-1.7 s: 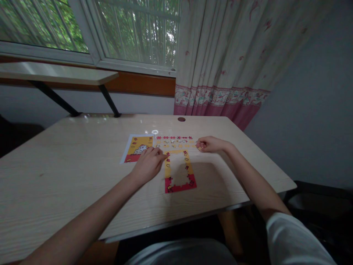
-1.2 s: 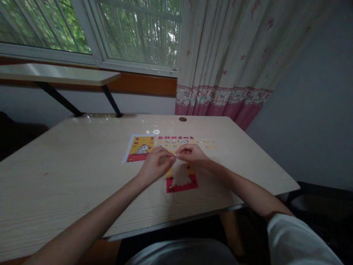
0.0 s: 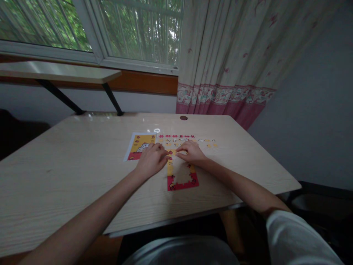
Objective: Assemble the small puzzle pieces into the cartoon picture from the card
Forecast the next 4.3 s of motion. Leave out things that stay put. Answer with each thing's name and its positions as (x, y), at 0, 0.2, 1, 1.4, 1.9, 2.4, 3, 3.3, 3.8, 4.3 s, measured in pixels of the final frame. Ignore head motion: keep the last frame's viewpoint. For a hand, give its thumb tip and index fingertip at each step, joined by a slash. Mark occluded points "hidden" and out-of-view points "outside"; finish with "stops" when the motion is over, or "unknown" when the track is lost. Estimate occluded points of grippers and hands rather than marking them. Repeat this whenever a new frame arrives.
yellow puzzle piece: (191, 144) (191, 144) (191, 144) (191, 144) (191, 144) (191, 144) (191, 144) (191, 145) (192, 145) (181, 148)
left hand: (168, 157)/(168, 155) (168, 157)/(168, 155) (169, 156)/(169, 155) (165, 156)/(168, 155) (167, 157)/(172, 155) (162, 157)/(166, 154) (163, 158)/(167, 155) (163, 158)/(167, 155) (164, 153)/(168, 153) (176, 148)/(177, 150)
right hand: (176, 154)/(176, 152) (176, 155)/(176, 151) (175, 155)/(173, 154) (199, 142)/(197, 143) (219, 140)/(217, 141) (219, 143)/(217, 144) (197, 142)/(196, 143) (191, 145)/(191, 145) (192, 147)/(191, 146) (183, 148)/(183, 146)

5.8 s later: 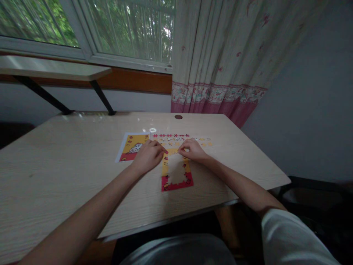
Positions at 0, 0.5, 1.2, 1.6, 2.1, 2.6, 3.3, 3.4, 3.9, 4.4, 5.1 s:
yellow puzzle piece: (210, 144) (210, 144) (210, 144) (210, 144) (211, 145) (194, 142) (175, 149) (175, 150) (179, 146) (180, 151) (178, 151)
left hand: (163, 152)/(165, 152) (164, 156)/(173, 154) (164, 155)/(172, 153) (159, 152)/(164, 153) (159, 152)/(164, 153) (162, 151)/(166, 152) (171, 151)/(171, 154) (171, 151)/(171, 154) (166, 149)/(168, 150) (163, 151)/(166, 152) (163, 152)/(165, 152)
right hand: (179, 152)/(179, 152) (179, 153)/(178, 152) (185, 150)/(183, 151) (211, 142)/(210, 143) (213, 147)/(210, 145) (195, 144)/(195, 141) (177, 152)/(176, 147) (177, 153)/(176, 147) (182, 148)/(181, 143) (181, 152)/(180, 150) (180, 153)/(179, 152)

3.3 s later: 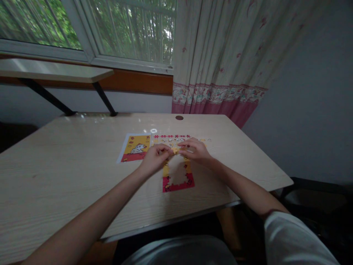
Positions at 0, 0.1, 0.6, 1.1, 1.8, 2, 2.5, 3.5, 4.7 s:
left hand: (173, 152)/(172, 155) (172, 152)/(172, 155) (167, 150)/(169, 151) (164, 152)/(167, 152) (164, 153)/(166, 153) (164, 153)/(166, 153) (163, 153)/(164, 151) (164, 156)/(164, 154) (148, 147)/(152, 145)
right hand: (178, 153)/(177, 147) (178, 153)/(177, 148) (183, 149)/(182, 144) (182, 153)/(181, 151) (181, 154)/(180, 153) (181, 154)/(180, 153) (185, 151)/(183, 151) (182, 152)/(183, 153) (207, 144)/(207, 145)

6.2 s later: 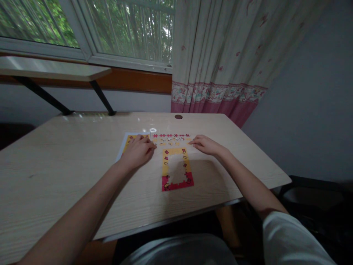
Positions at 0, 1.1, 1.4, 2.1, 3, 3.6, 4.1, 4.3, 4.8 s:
yellow puzzle piece with dark marking: (162, 144) (164, 144) (170, 149) (170, 156) (173, 152) (165, 144) stops
left hand: (153, 149)/(156, 148) (162, 143)/(162, 146) (167, 150)/(166, 151) (168, 154)/(167, 155) (157, 153)/(161, 154) (152, 150)/(155, 150) (153, 151)/(155, 151) (153, 151)/(155, 151) (153, 154)/(156, 153)
right hand: (194, 145)/(189, 144) (189, 146)/(186, 146) (175, 151)/(173, 149) (173, 157)/(173, 157) (176, 153)/(176, 153) (167, 143)/(168, 144) (190, 137)/(188, 137) (205, 139)/(203, 139) (217, 137)/(216, 138)

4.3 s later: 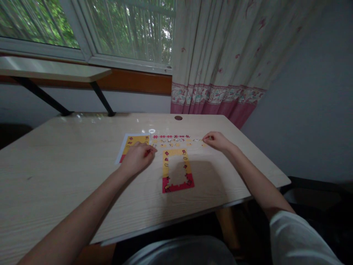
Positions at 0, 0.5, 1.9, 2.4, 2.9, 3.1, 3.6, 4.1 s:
yellow puzzle piece: (190, 145) (190, 145) (190, 145) (176, 155) (173, 155) stops
left hand: (153, 152)/(155, 152) (153, 155)/(156, 154) (158, 156)/(161, 155) (172, 157)/(173, 159) (168, 158)/(170, 161) (167, 156)/(168, 159) (160, 157)/(162, 158) (162, 160)/(168, 159)
right hand: (205, 140)/(203, 140) (217, 138)/(216, 139) (189, 148)/(189, 148) (177, 154)/(177, 155) (177, 155)/(177, 154) (177, 156)/(177, 155) (175, 158)/(175, 158) (175, 157)/(175, 158)

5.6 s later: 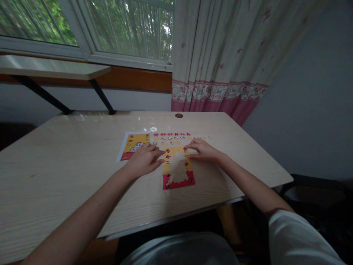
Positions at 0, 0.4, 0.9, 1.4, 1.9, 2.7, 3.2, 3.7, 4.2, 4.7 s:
yellow puzzle piece: hidden hidden (204, 143) (196, 142) (175, 154) (173, 157) stops
left hand: (163, 160)/(165, 153) (163, 161)/(164, 154) (164, 160)/(165, 154) (165, 155)/(166, 154) (172, 155)/(173, 156) (162, 155)/(164, 155) (165, 160)/(171, 160) (164, 161)/(172, 160) (157, 157)/(165, 156) (155, 158)/(162, 157)
right hand: (188, 157)/(184, 149) (193, 148)/(190, 144) (205, 145)/(205, 143) (195, 145)/(195, 142) (175, 155)/(175, 152) (174, 160)/(174, 157) (174, 161)/(174, 156) (176, 161)/(175, 159) (188, 158)/(184, 148) (190, 160)/(184, 149)

